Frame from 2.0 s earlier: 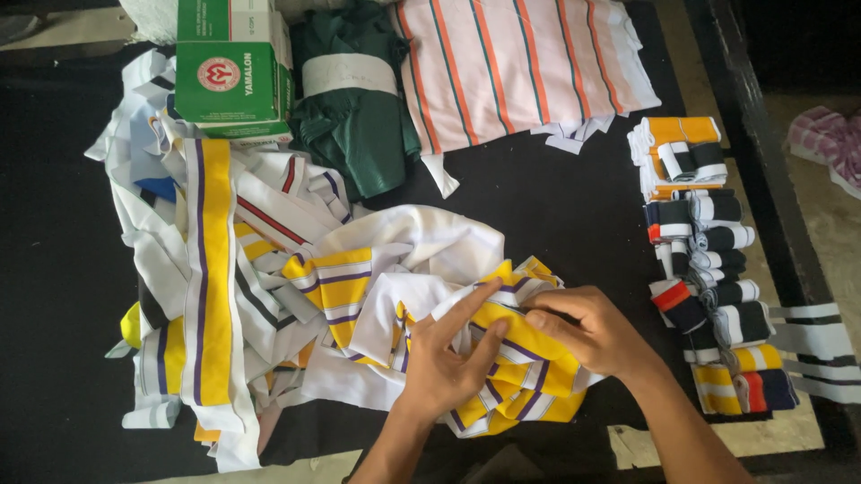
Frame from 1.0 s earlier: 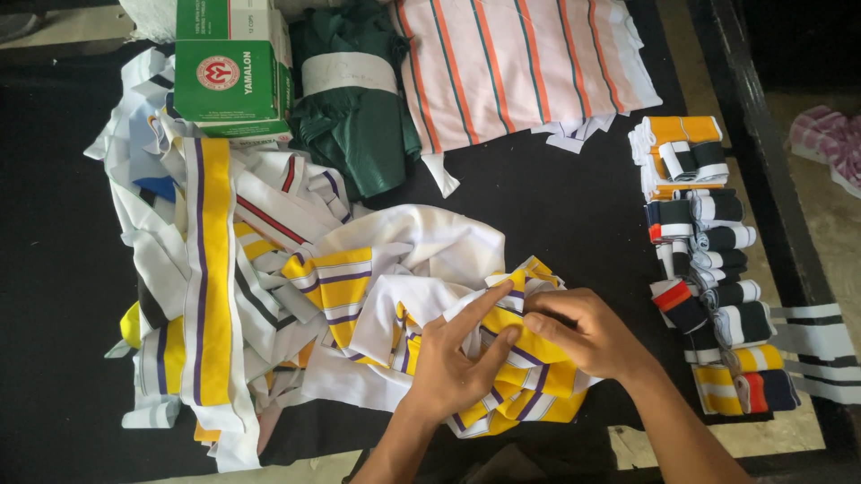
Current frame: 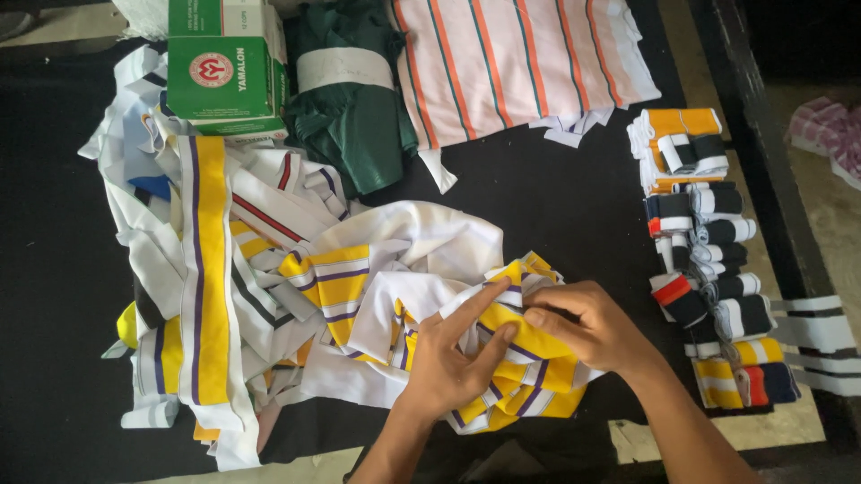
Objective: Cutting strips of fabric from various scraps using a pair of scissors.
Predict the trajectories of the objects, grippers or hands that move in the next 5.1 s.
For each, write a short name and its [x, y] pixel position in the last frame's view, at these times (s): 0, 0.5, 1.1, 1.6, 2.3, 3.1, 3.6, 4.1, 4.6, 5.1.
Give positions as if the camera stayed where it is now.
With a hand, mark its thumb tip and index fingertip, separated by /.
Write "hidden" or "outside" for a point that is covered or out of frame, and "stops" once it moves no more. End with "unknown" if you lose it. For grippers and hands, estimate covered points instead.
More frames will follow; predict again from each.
right hand: [529, 321]/[517, 321] [530, 320]/[517, 320] [531, 323]/[518, 321] [527, 324]/[519, 326] [527, 324]/[520, 324] [527, 325]/[523, 331] [527, 326]/[534, 337] stops

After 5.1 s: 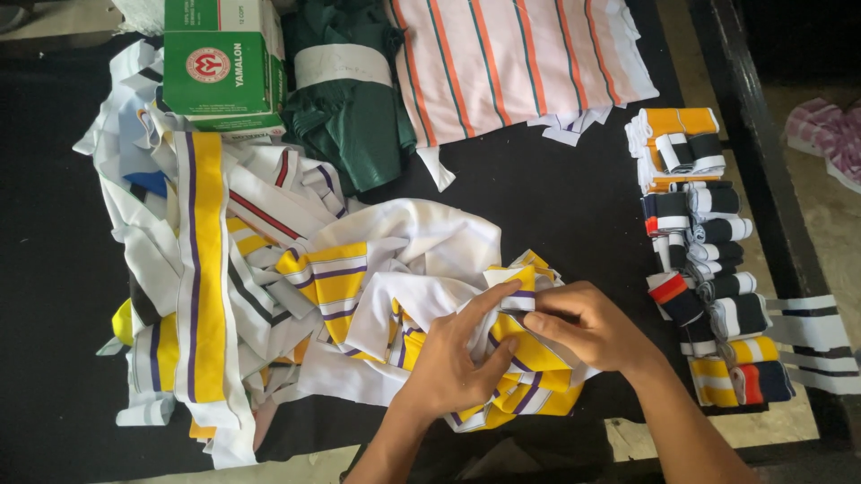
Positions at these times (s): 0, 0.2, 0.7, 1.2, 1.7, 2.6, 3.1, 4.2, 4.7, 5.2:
small thread snips: [546, 313] [547, 312] [548, 315] [544, 318] [545, 320] [546, 318] [546, 320] [542, 328] [540, 329] [536, 333]
left hand: [521, 341]/[518, 285] [519, 341]/[518, 285] [506, 320]/[509, 297] [505, 328]/[510, 292] [510, 337]/[514, 300] [504, 333]/[514, 299] [496, 328]/[508, 300] [508, 348]/[520, 304] [511, 349]/[519, 302] [515, 356]/[527, 307]
right hand: [528, 326]/[536, 338] [529, 322]/[543, 338] [530, 328]/[537, 340] [528, 332]/[530, 340] [523, 332]/[539, 346] [526, 331]/[533, 341] [525, 335]/[528, 341] [519, 341]/[538, 353] [530, 343]/[537, 354] [518, 346]/[536, 357]

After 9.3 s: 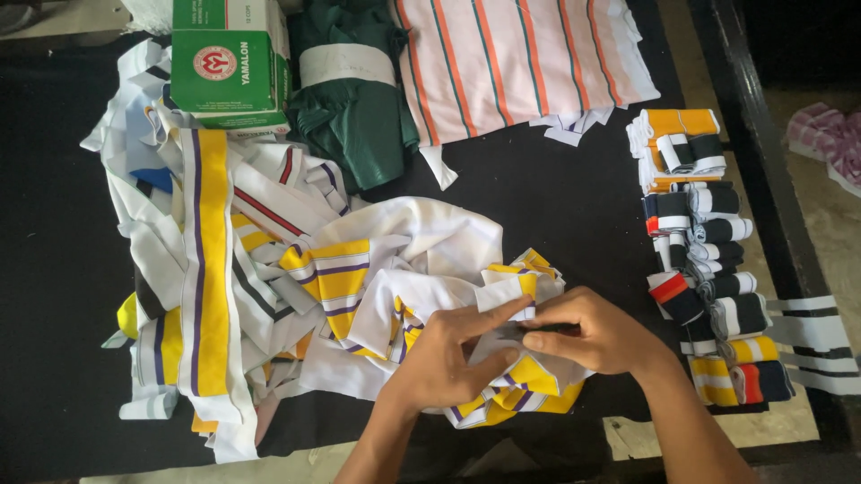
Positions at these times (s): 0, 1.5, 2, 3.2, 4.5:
yellow strip with purple and white edge: hidden [516, 304] [486, 279] [609, 223] [771, 109]
small thread snips: [543, 329] [580, 331] stops
left hand: [518, 350]/[527, 294] [496, 318]/[513, 281] [421, 268]/[430, 221] [531, 342]/[534, 249] unknown
right hand: [528, 346]/[525, 353] [533, 335]/[507, 311] [532, 351]/[537, 344] [610, 237]/[593, 172] [595, 271]/[597, 234]

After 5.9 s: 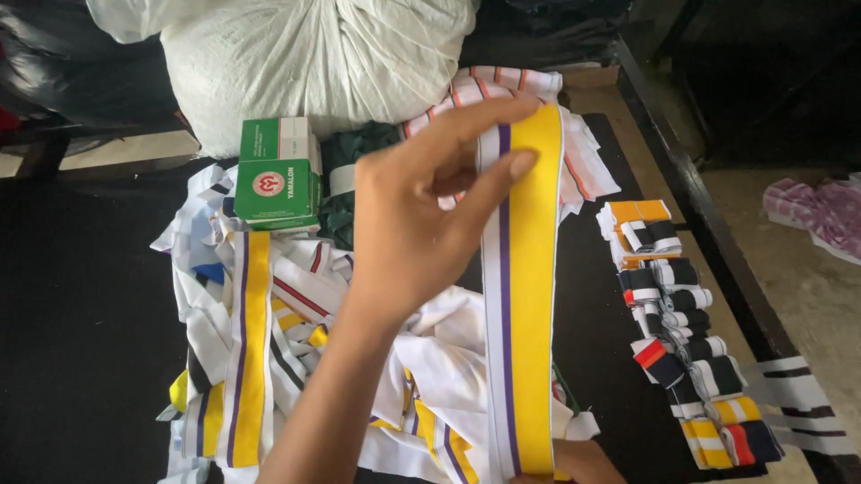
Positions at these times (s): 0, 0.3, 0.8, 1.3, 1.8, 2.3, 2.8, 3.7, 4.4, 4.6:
yellow strip with purple and white edge: [522, 296] [512, 340] [533, 381] [461, 371] [396, 359] [355, 294] [272, 323] stops
small thread snips: [565, 390] [565, 390] [565, 390] [565, 390] [565, 390] [565, 390] [565, 390] [544, 379] [565, 342] [585, 342]
left hand: [528, 156]/[529, 109] [533, 236]/[545, 201] [518, 402]/[551, 404] [458, 410]/[463, 383] [375, 415]/[383, 399] [334, 374]/[325, 354] [420, 396]/[426, 376] [418, 316]/[419, 308] [498, 358]/[501, 354] [547, 422]/[543, 414]
right hand: [512, 445]/[521, 429] [514, 441]/[507, 419] [527, 400]/[512, 370] [489, 378]/[468, 349] [390, 300]/[384, 274] [372, 231]/[377, 202] [453, 300]/[440, 274] [543, 358]/[538, 337] [568, 348]/[566, 320] [588, 335]/[593, 307]

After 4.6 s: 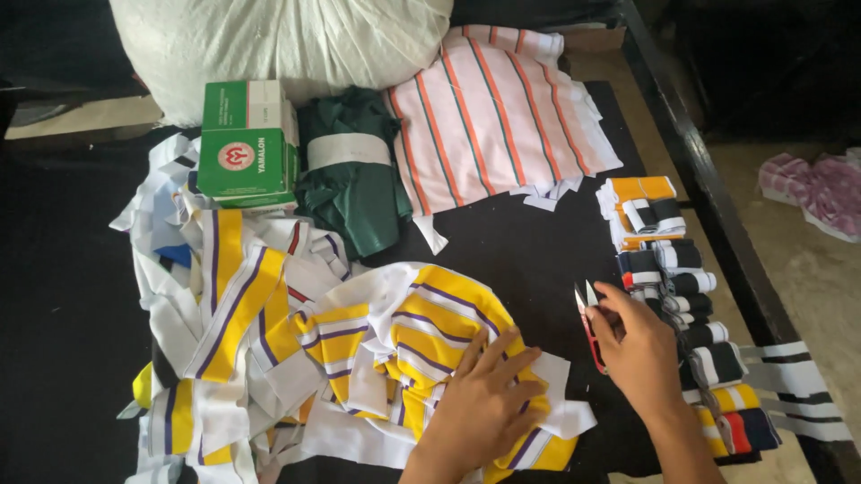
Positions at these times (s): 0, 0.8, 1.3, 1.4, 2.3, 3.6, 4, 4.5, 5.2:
yellow, white and purple striped fabric: [433, 366] [454, 377] [431, 357] stops
small thread snips: [591, 325] [589, 304] [589, 304] [589, 304] [589, 304] [589, 304] [589, 304] [593, 306] [575, 320]
left hand: [547, 407]/[543, 398] [352, 311]/[355, 303] [514, 372]/[507, 356] [487, 365]/[483, 347] [502, 360]/[502, 356] [499, 360]/[498, 351] [502, 359]/[496, 346] [492, 356]/[502, 345] [496, 360]/[509, 350]
right hand: [590, 316]/[596, 286] [556, 348]/[550, 324] [534, 374]/[554, 371] [533, 377]/[532, 350] [528, 360]/[523, 356] [553, 324]/[546, 324] [563, 319]/[565, 338] [582, 316]/[594, 314] [572, 337]/[570, 324]

